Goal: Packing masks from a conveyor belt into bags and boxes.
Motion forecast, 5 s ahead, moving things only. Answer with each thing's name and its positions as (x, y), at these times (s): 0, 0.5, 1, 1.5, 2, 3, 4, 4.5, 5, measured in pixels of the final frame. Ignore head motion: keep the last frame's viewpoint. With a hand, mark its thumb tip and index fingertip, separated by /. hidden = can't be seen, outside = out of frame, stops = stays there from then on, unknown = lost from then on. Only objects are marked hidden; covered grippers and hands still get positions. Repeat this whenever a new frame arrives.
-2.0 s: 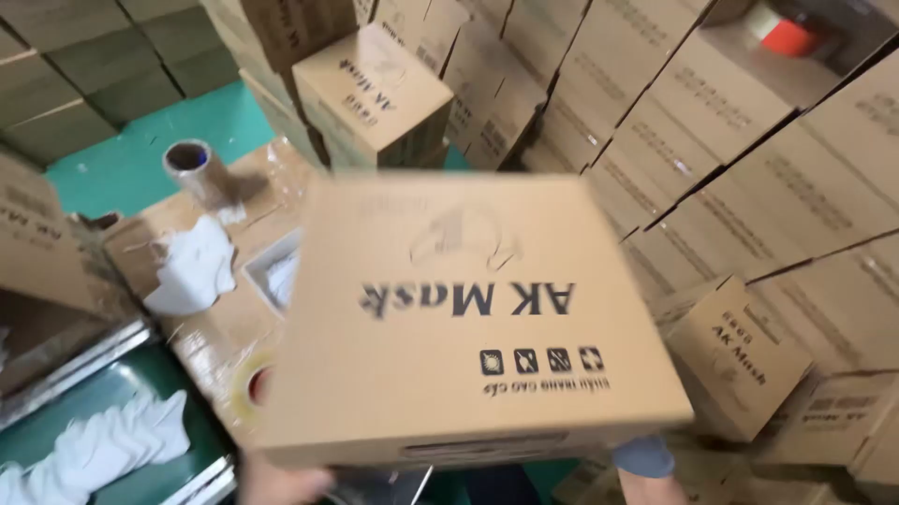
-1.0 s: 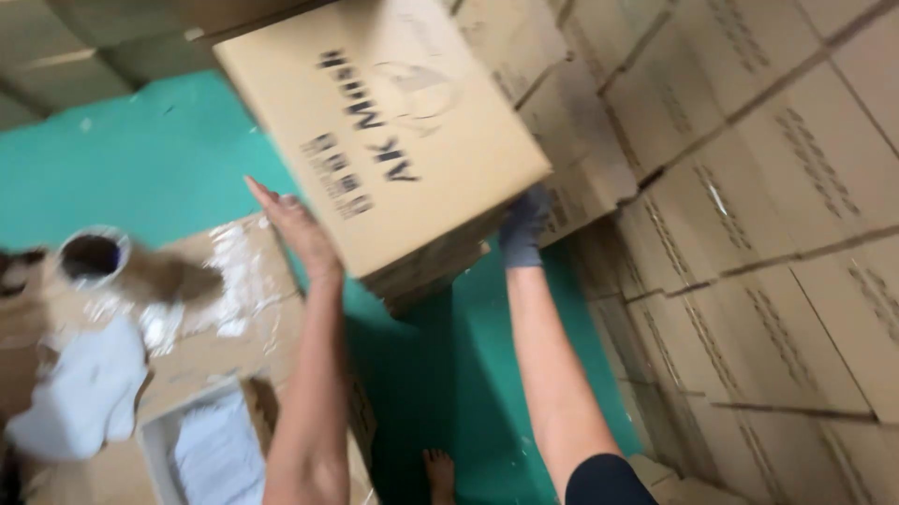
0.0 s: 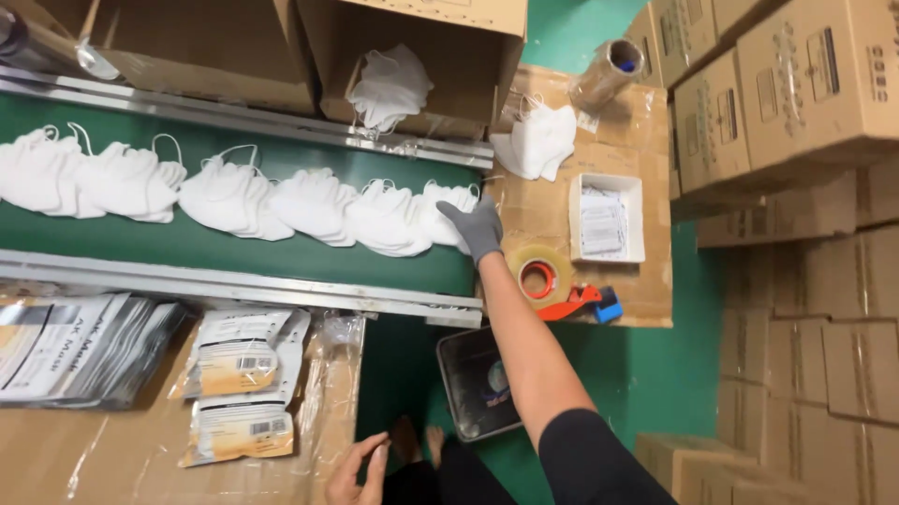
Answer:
stack of white masks: (428, 217) (388, 218) (325, 211) (408, 199) (266, 230) (369, 194) (56, 326) (12, 343) hidden
AK Mask pouch: (49, 348) (49, 348) (49, 348) (49, 348) (49, 348) (49, 348) (33, 335) (6, 356) (100, 296)
left hand: (377, 446)/(378, 435) (338, 344)/(338, 332) (303, 243)/(295, 242) (284, 224)/(268, 221) (278, 262)/(271, 227) (248, 298)/(246, 287) (95, 331)/(98, 325) (64, 344)/(63, 341) (76, 343)/(119, 321)
right hand: (444, 204)/(474, 206) (410, 234)/(430, 221) (345, 224)/(367, 211) (408, 227)/(420, 219) (284, 244)/(311, 200) (331, 250)/(345, 222) (153, 323)/(173, 299) (98, 339)/(135, 310) (143, 346)/(141, 314)

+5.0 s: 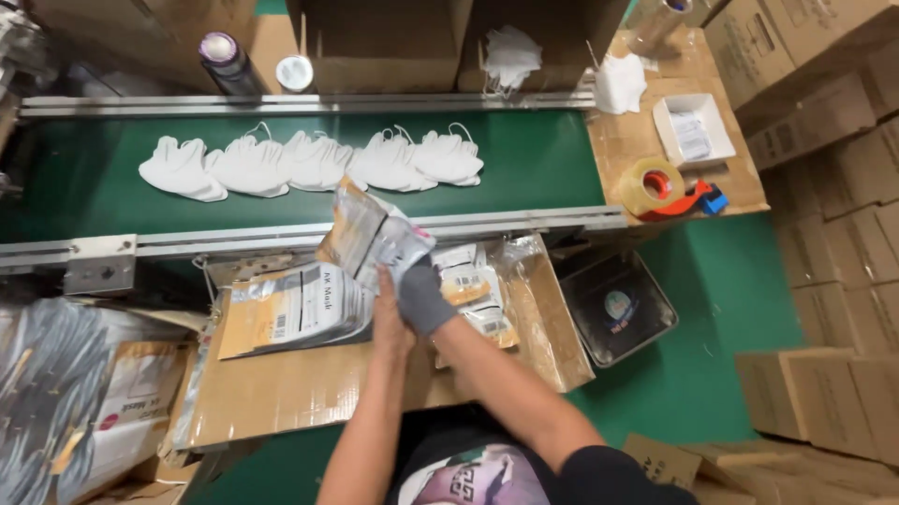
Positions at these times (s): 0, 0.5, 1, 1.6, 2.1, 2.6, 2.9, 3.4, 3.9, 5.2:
stack of white masks: (414, 159) (414, 159) (414, 159) (414, 159) (419, 139) (482, 134) (493, 141) (357, 164) (346, 162) (321, 278)
AK Mask pouch: (372, 241) (377, 286) (426, 301) (494, 312) stops
AK Mask pouch: (288, 309) (288, 309) (288, 309) (288, 309) (288, 309) (288, 309) (288, 309) (288, 309) (288, 309) (273, 325)
left hand: (375, 272)/(386, 260) (358, 267)/(354, 256) (401, 253)/(396, 255) (386, 262)/(384, 258) (350, 180)/(340, 177) (408, 180)/(406, 180) (396, 173)/(364, 153) (362, 204)/(346, 189) (349, 198)/(314, 180) (333, 313)/(329, 305)
right hand: (394, 286)/(392, 257) (408, 272)/(407, 261) (412, 274)/(409, 273) (484, 178)/(504, 182) (423, 169)/(441, 157) (481, 165)/(489, 152) (501, 170)/(500, 162) (391, 185)/(394, 150) (359, 207)/(367, 178) (352, 274)/(349, 272)

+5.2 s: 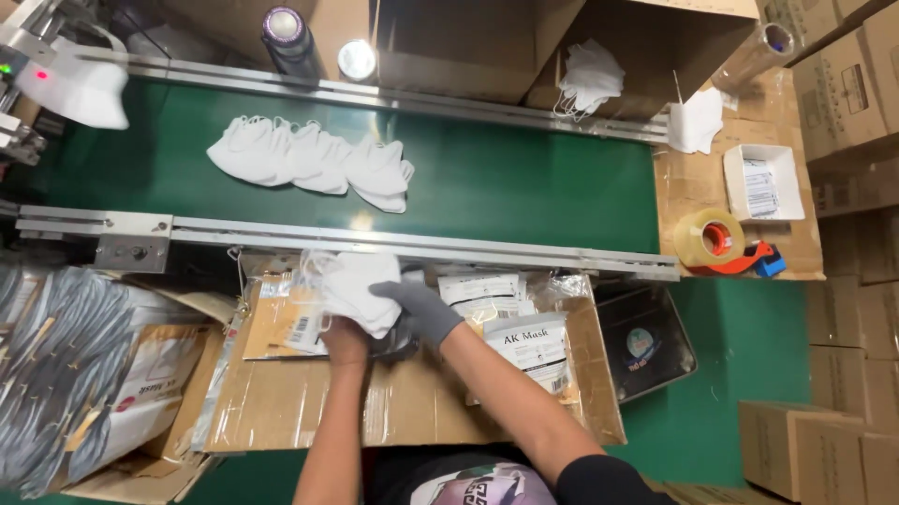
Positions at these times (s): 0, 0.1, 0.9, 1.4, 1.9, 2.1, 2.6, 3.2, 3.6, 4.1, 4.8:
stack of white masks: (344, 166) (344, 166) (344, 166) (344, 166) (344, 166) (344, 166) (344, 166) (344, 166) (513, 152) (500, 155) (435, 151)
AK Mask pouch: (531, 355) (531, 355) (531, 355) (531, 355) (531, 355) (531, 355) (511, 362) (492, 382) stops
AK Mask pouch: (295, 316) (291, 314) (392, 242) (396, 307) (413, 304) (402, 293) (590, 280) (480, 306) stops
left hand: (356, 310)/(353, 301) (347, 305)/(344, 297) (399, 280)/(422, 278) (379, 258)/(378, 259) (393, 247)/(386, 251) (373, 241)/(371, 254) (468, 343)/(455, 351) (399, 299)/(397, 290) (424, 170)/(409, 163) (374, 163)/(355, 153) (376, 183)/(362, 174)
right hand: (384, 277)/(379, 272) (382, 285)/(375, 282) (413, 271)/(409, 253) (421, 276)/(429, 269) (425, 304)/(427, 302) (465, 347)/(464, 327) (611, 293)/(607, 269) (487, 202)/(509, 204) (500, 184)/(506, 172) (492, 177)/(492, 168) (428, 181)/(433, 162)

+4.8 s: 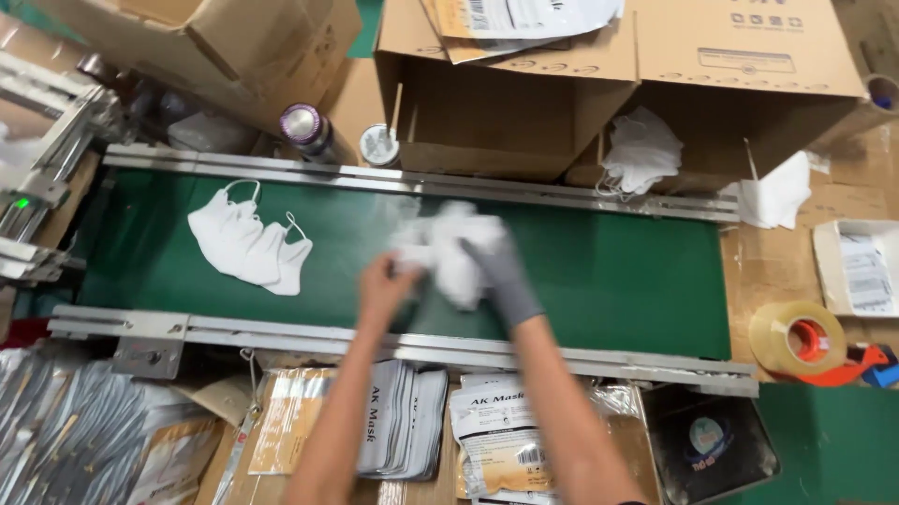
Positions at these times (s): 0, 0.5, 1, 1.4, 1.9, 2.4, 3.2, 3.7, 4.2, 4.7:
stack of white masks: (457, 252) (400, 288) (398, 319) (414, 337) (399, 393) (361, 422) (407, 458) hidden hidden hidden
AK Mask pouch: (316, 421) (316, 421) (316, 421) (316, 421) (317, 409) (299, 424) (363, 411) (363, 396) (400, 479) outside
left hand: (400, 265)/(386, 255) (402, 304)/(385, 282) (410, 323)/(399, 282) (372, 402)/(366, 400) (373, 381)/(366, 381) (373, 400)/(368, 387) (386, 392)/(381, 395) (385, 391)/(376, 367) (399, 416)/(399, 398) (408, 409)/(404, 405)
right hand: (454, 267)/(460, 243) (425, 302)/(431, 253) (414, 321)/(417, 272) (439, 322)/(451, 286) (434, 351)/(439, 327) (387, 389)/(380, 383) (426, 389)/(431, 372) (431, 398)/(429, 374) (426, 414)/(424, 393) (417, 426)/(418, 403)

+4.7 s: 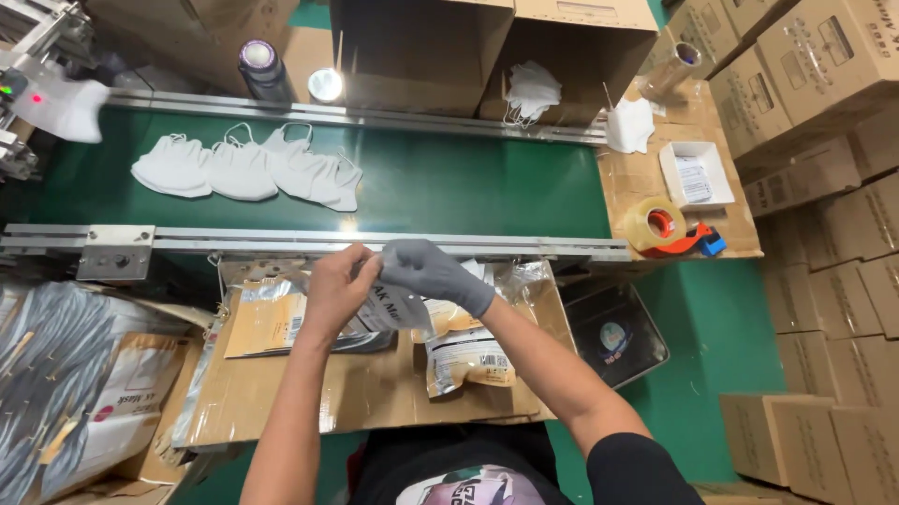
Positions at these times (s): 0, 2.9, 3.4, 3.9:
AK Mask pouch: (391, 302) hidden (416, 312) (416, 286)
filled AK Mask pouch: hidden hidden (465, 338) (437, 321)
open AK Mask carton: hidden (646, 344) (627, 328) (627, 328)
right hand: (381, 277)/(380, 268) (602, 334)/(599, 339) (521, 319)/(529, 309) (446, 289)/(454, 288)

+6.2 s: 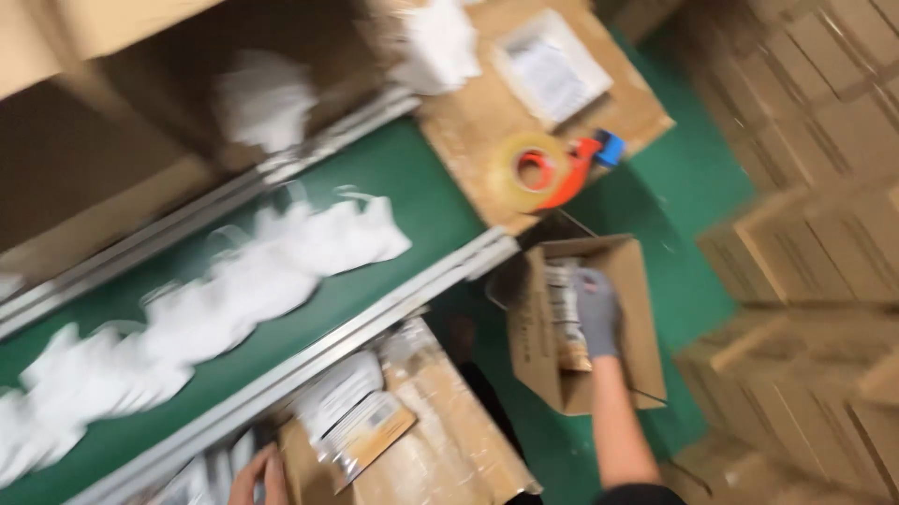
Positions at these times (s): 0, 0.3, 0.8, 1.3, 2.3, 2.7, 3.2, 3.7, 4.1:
stack of white masks: (316, 245) (316, 245) (272, 271) (281, 294) (198, 375) (203, 410) (267, 322) (258, 462) outside
right hand: (564, 280)/(565, 276) (404, 238)/(434, 233) (236, 316)/(259, 286) (280, 296)/(289, 266) (230, 400)/(226, 341) (210, 437)/(168, 391) (217, 416)/(214, 371) (255, 481)/(252, 450) outside/(244, 497)

